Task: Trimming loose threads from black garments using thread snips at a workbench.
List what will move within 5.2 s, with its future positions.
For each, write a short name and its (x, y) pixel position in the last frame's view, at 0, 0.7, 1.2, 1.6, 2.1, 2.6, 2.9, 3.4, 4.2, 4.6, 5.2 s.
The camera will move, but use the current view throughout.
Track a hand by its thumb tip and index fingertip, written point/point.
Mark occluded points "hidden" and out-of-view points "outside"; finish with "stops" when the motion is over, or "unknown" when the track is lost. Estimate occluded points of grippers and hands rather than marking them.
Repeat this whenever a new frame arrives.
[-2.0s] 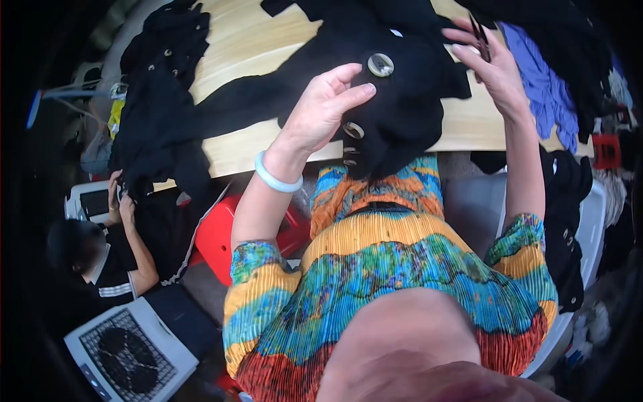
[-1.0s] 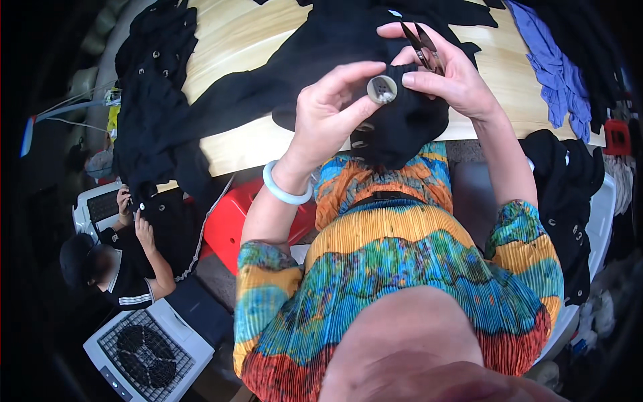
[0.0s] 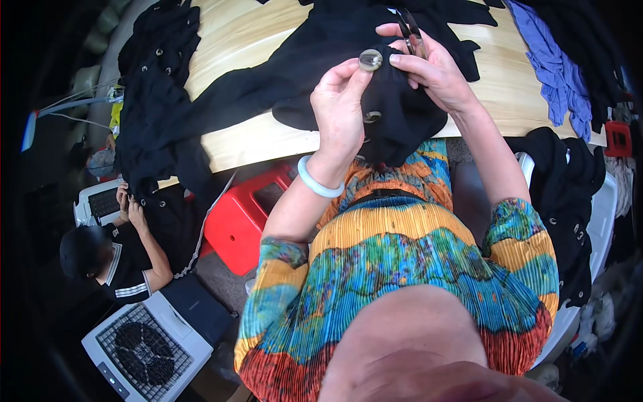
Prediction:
black buttoned cardigan: (385, 78) (376, 79) (378, 74) (382, 74) (391, 76) (398, 63) (394, 70) (396, 77) (390, 79) (382, 78) (381, 79)
metal thread snips: (412, 34) (402, 46) (406, 88) (406, 86) (419, 60) (440, 6) (449, 22) (405, 50) (382, 52) (396, 83) (393, 85)
left hand: (367, 67)/(364, 60) (360, 73)/(364, 79) (373, 66)/(377, 67) (381, 71)/(384, 73) (374, 41)/(378, 46) (388, 79)/(382, 51) (372, 79)/(367, 43) (379, 77)/(375, 57) (376, 75)/(375, 68) (359, 67)/(361, 67) (364, 71)/(364, 69)
right hand: (395, 58)/(382, 30) (410, 55)/(401, 58) (412, 81)/(398, 96) (410, 79)/(394, 95) (400, 77)/(413, 44) (421, 18)/outside (426, 29)/(442, 1) (404, 68)/(384, 25) (381, 64)/(371, 36) (395, 92)/(399, 76) (392, 93)/(396, 79)

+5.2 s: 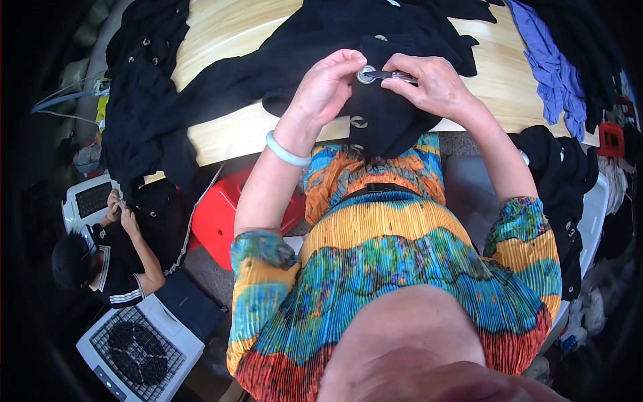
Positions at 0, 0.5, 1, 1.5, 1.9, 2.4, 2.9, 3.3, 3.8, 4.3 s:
black buttoned cardigan: (380, 70) (384, 62) (390, 57) (392, 60) (392, 61) (389, 64) (409, 58) (410, 59) (409, 64) (401, 66)
metal thread snips: (392, 76) (423, 27) (426, 22) (425, 43) (407, 60) (405, 58) outside (458, 4) (434, 31) (420, 31)
left hand: (362, 61)/(362, 59) (345, 20)/(349, 20) (385, 48)/(375, 42) (375, 43)/(377, 43) (380, 47)/(383, 48) (381, 53)/(383, 53) outside (393, 52)/(393, 21) (389, 60)/(392, 31) (389, 55)/(385, 39)
right hand: (390, 86)/(395, 71) (399, 43)/(404, 11) (406, 39)/(407, 12) (421, 48)/(421, 43) (412, 60)/(406, 70) (404, 55)/(402, 64) outside (446, 5)/outside (424, 44)/(421, 9) (415, 43)/(409, 23)

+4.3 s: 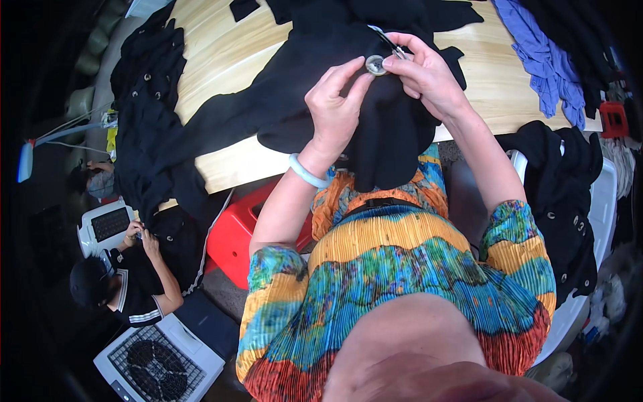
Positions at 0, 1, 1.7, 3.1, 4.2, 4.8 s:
metal thread snips: (394, 47) (389, 97) (388, 94) (397, 83) (409, 53) (415, 45)
left hand: (367, 76)/(361, 61) (363, 77)/(364, 79) (368, 87)/(368, 90) (363, 84)/(355, 70) stops
right hand: (389, 62)/(383, 40) (398, 96)/(388, 99) (397, 94)/(392, 103) (401, 94)/(402, 75) (408, 64)/(409, 55) (403, 56)/(399, 40)

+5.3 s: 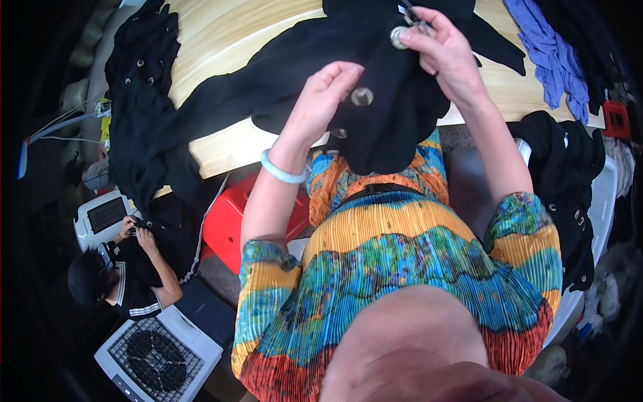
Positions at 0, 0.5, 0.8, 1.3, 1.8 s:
metal thread snips: (416, 20) (422, 16) (399, 68) (403, 76) (404, 73)
left hand: (358, 74)/(363, 70) (354, 77)/(358, 52) (354, 75)/(355, 50) (357, 79)/(356, 51) (358, 83)/(352, 54)
right hand: (406, 34)/(406, 15) (431, 32)/(428, 11) (403, 83)/(403, 60) (400, 88)/(398, 71) (404, 86)/(404, 66)

